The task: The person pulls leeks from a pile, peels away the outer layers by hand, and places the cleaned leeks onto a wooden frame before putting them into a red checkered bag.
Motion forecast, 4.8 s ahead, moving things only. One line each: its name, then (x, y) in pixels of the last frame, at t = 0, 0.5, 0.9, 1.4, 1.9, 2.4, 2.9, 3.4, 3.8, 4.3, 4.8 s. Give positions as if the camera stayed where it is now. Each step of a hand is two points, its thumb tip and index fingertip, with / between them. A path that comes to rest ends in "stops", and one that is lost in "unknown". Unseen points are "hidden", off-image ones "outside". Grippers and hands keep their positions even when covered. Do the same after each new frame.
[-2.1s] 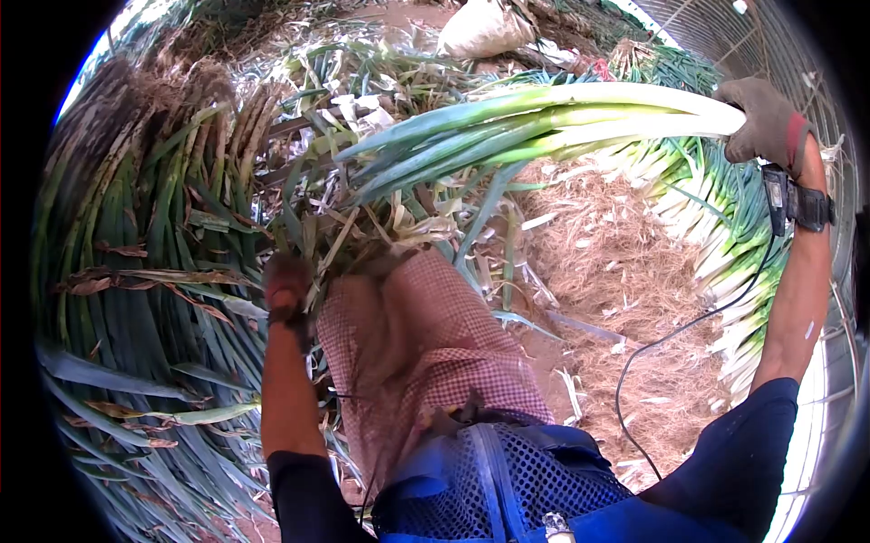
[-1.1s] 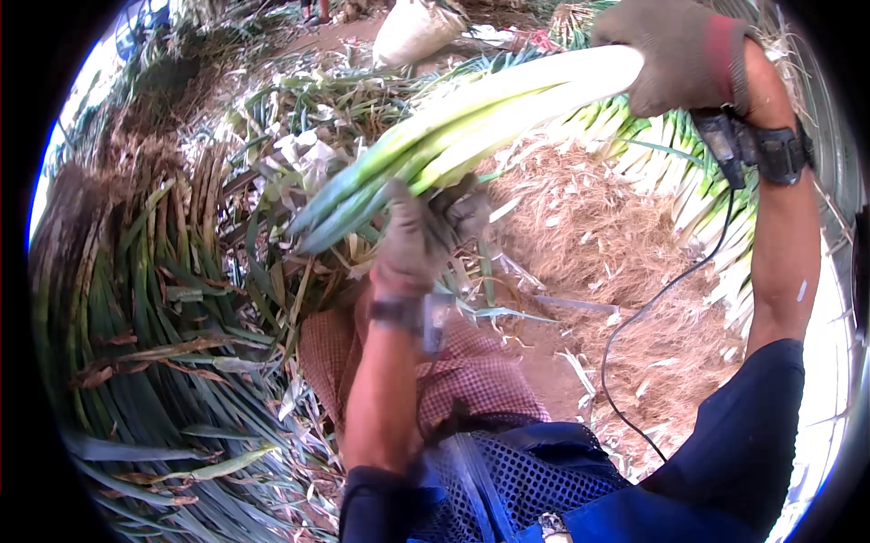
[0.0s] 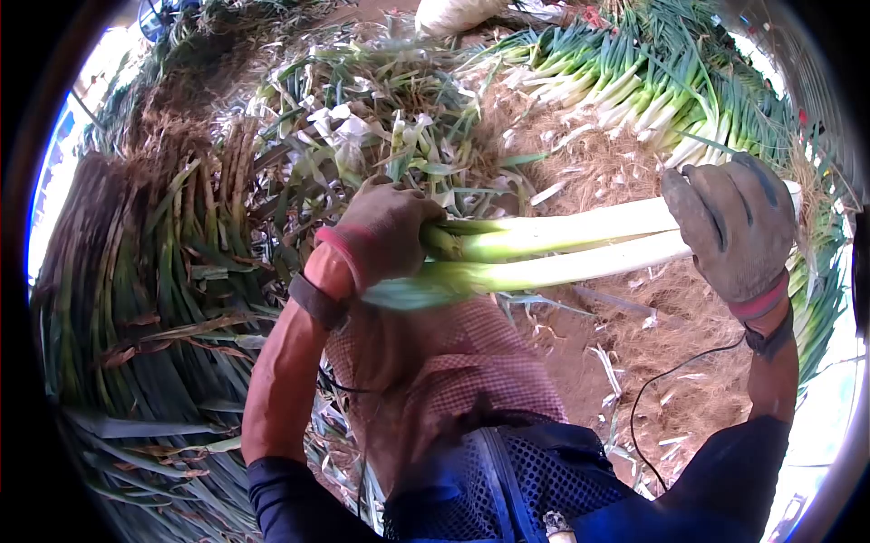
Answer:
bunch of peeled leeks: (551, 251) (510, 220) (493, 195) (493, 207) (491, 204) (571, 212) (833, 186) hidden hidden hidden hidden
torn green leek leaves: hidden (395, 284) (222, 265) hidden hidden hidden hidden hidden hidden hidden hidden
handful of leek leaf scraps: hidden hidden hidden hidden hidden hidden hidden hidden (453, 187) (343, 161) (214, 140)
left hand: (414, 239)/(437, 216) (412, 209)/(399, 212) (216, 288)/(231, 289) (378, 239)/(356, 194) (382, 120)/(402, 104) (323, 134)/(331, 116) (428, 223)/(424, 218) (323, 317)/(318, 308) (408, 326)/(369, 266) (298, 286)/(266, 275) (348, 212)/(346, 196)
right hand: (685, 195)/(672, 171) (633, 158)/(613, 139) (624, 145)/(606, 130) (620, 154)/(601, 133) (600, 162)/(590, 142) (635, 193)/(644, 189) (817, 245)/(823, 243) (789, 289)/(802, 289) (566, 271)/(569, 259) (389, 225)/(418, 198) (330, 195)/(331, 198)

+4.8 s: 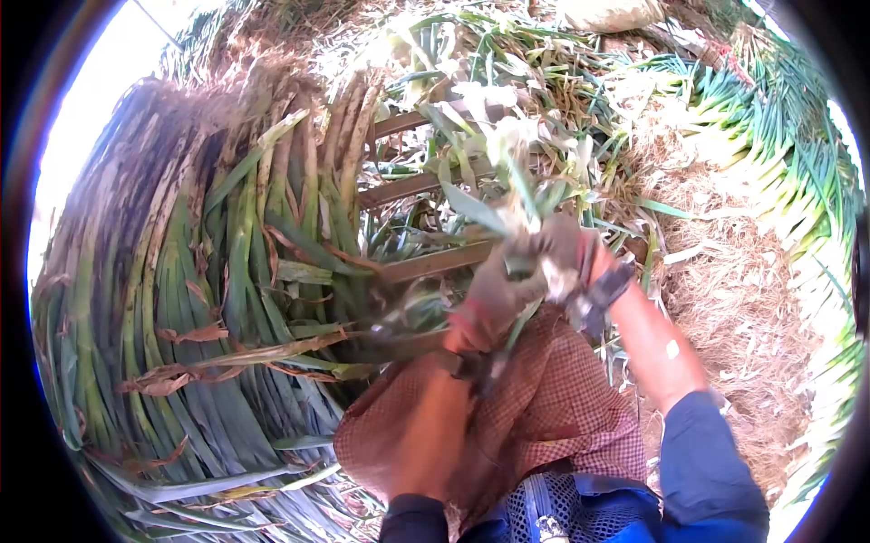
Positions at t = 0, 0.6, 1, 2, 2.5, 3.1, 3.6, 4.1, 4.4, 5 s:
handful of leek leaf scraps: (514, 204) (475, 74) hidden hidden hidden hidden hidden hidden hidden hidden
left hand: (543, 270)/(537, 240) (410, 270)/(397, 251) (433, 269)/(414, 242) (489, 426)/(502, 332) (533, 454)/(558, 387) (466, 315)/(454, 288) (489, 311)/(481, 282) (480, 315)/(478, 289) (477, 318)/(470, 299) (486, 316)/(484, 294)
right hand: (519, 235)/(511, 231) (523, 106)/(536, 96) (433, 158)/(457, 149) (574, 218)/(582, 214) (608, 109)/(604, 114) (608, 272)/(618, 269) (591, 265)/(599, 262) (640, 158)/(638, 159) (621, 324)/(634, 305) (632, 276)/(640, 279)

